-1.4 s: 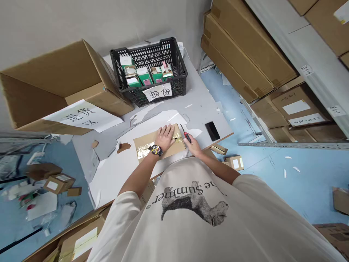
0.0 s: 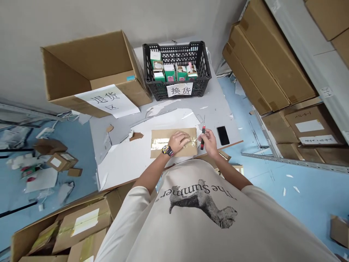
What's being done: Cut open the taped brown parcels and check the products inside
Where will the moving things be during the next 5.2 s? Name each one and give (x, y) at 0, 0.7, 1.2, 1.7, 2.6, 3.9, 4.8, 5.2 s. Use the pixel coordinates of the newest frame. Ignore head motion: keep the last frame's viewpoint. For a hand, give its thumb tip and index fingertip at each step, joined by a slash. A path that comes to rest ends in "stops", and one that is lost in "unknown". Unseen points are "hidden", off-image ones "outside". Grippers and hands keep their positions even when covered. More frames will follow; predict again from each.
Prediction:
red and black utility knife: (203, 136) (136, 149) (149, 152) (150, 151) (151, 144) (151, 146) (149, 161) (135, 155)
left hand: (190, 140)/(190, 138) (139, 150)/(138, 147) (152, 153)/(153, 152) (152, 153)/(153, 149) (147, 145)/(153, 144) (149, 148)/(155, 145) (150, 164)/(155, 163) (133, 158)/(138, 151)
right hand: (200, 133)/(202, 131) (155, 155)/(162, 142) (158, 152)/(165, 141) (159, 151)/(166, 145) (161, 155)/(166, 146) (169, 149)/(170, 150) (163, 151)/(166, 151) (165, 148)/(159, 141)

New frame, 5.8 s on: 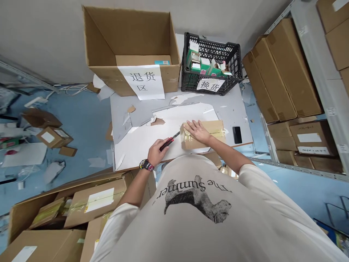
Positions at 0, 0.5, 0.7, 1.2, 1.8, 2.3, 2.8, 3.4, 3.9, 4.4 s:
red and black utility knife: (167, 143) (174, 139) (175, 137) (167, 130) (166, 133) (165, 138) stops
small taped brown cardboard parcel: (203, 135) (203, 135) (203, 135) (203, 135) (201, 132) (201, 135) (201, 138) (201, 139) (197, 139) (198, 138)
green and white product box: hidden hidden hidden hidden hidden (204, 132) (204, 132) (204, 132) (195, 133) (199, 131)
left hand: (168, 146)/(169, 138) (170, 143)/(175, 136) (171, 141)/(176, 134) (166, 134)/(167, 126) (168, 134)/(168, 130) (196, 136)/(196, 132) (193, 141)/(190, 140) (187, 138)/(188, 136) (178, 139)/(182, 137) (181, 146)/(177, 134)
right hand: (190, 134)/(183, 126) (191, 133)/(183, 126) (192, 133)/(183, 126) (188, 137)/(184, 127) (204, 140)/(204, 132) (202, 143)/(203, 138) (205, 148)/(201, 146) (203, 141)/(202, 135) (196, 136)/(193, 130) unknown

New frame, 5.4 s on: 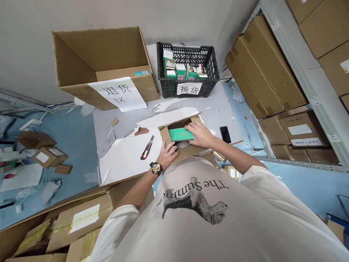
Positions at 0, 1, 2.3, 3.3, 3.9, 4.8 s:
small taped brown cardboard parcel: (183, 140) (172, 115) stops
green and white product box: (181, 134) (191, 139) (182, 142) (182, 142) (182, 142) (186, 146)
cream bottle with metal lid: hidden hidden hidden (183, 141) (189, 128) (191, 129)
left hand: (173, 154)/(180, 152) (191, 143)/(187, 128) (183, 147)/(181, 138) (183, 147)/(179, 137) (182, 149)/(178, 135) (182, 145)/(170, 125)
right hand: (190, 139)/(184, 130) (194, 140)/(186, 133) (184, 144)/(182, 139) (183, 145)/(182, 138) (193, 129)/(198, 120) (205, 134)/(206, 114)

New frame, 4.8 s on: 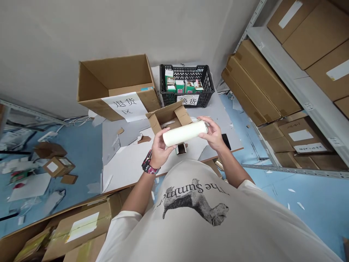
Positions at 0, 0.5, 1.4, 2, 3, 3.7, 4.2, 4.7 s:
cream bottle with metal lid: (185, 133) (185, 129) (186, 133) (188, 134) (184, 142) (183, 144) (182, 143) (180, 150)
left hand: (178, 148)/(167, 130) (173, 141)/(169, 128) (179, 150)/(171, 136) (182, 151)/(174, 137) (181, 155)/(176, 147) (181, 154)/(173, 149) stops
right hand: (198, 136)/(199, 119) (199, 127)/(198, 115) (198, 133)/(200, 112) (200, 129)/(198, 117) (188, 143)/(187, 131) (186, 148)/(179, 138) (183, 147)/(179, 136) (179, 152)/(176, 146)

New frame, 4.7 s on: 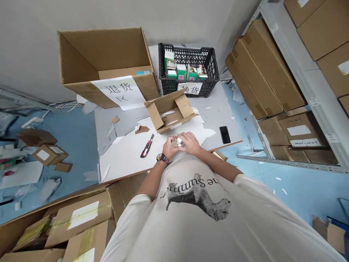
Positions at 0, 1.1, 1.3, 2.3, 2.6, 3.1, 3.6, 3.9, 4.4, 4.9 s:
green and white product box: (178, 143) (181, 138) (182, 139) (182, 142) (182, 141) (181, 141) (189, 135) (200, 88) (190, 37) (179, 49)
left hand: (180, 146)/(173, 141) (180, 144)/(173, 138) (178, 143)/(178, 141) (180, 147)/(180, 140) (179, 146)/(180, 140) (180, 146)/(179, 138) (188, 142)/(187, 132) (198, 104)/(197, 86) (188, 52)/(186, 37) (178, 59)/(175, 45)
right hand: (179, 145)/(176, 139) (189, 135)/(188, 133) (185, 139)/(185, 135) (183, 146)/(181, 141) (183, 146)/(181, 141) (183, 145)/(182, 137) (191, 141)/(191, 126) (199, 100)/(203, 80) (190, 47)/(189, 29) (179, 57)/(179, 47)

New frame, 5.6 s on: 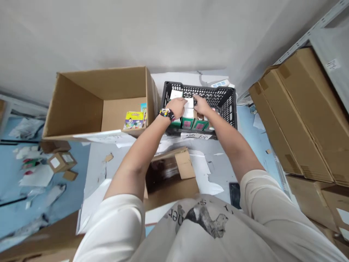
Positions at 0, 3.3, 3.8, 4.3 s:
small taped brown cardboard parcel: (169, 178) (248, 253) (236, 240) (236, 240)
right hand: (193, 106)/(191, 98) outside outside (233, 260)/(234, 244)

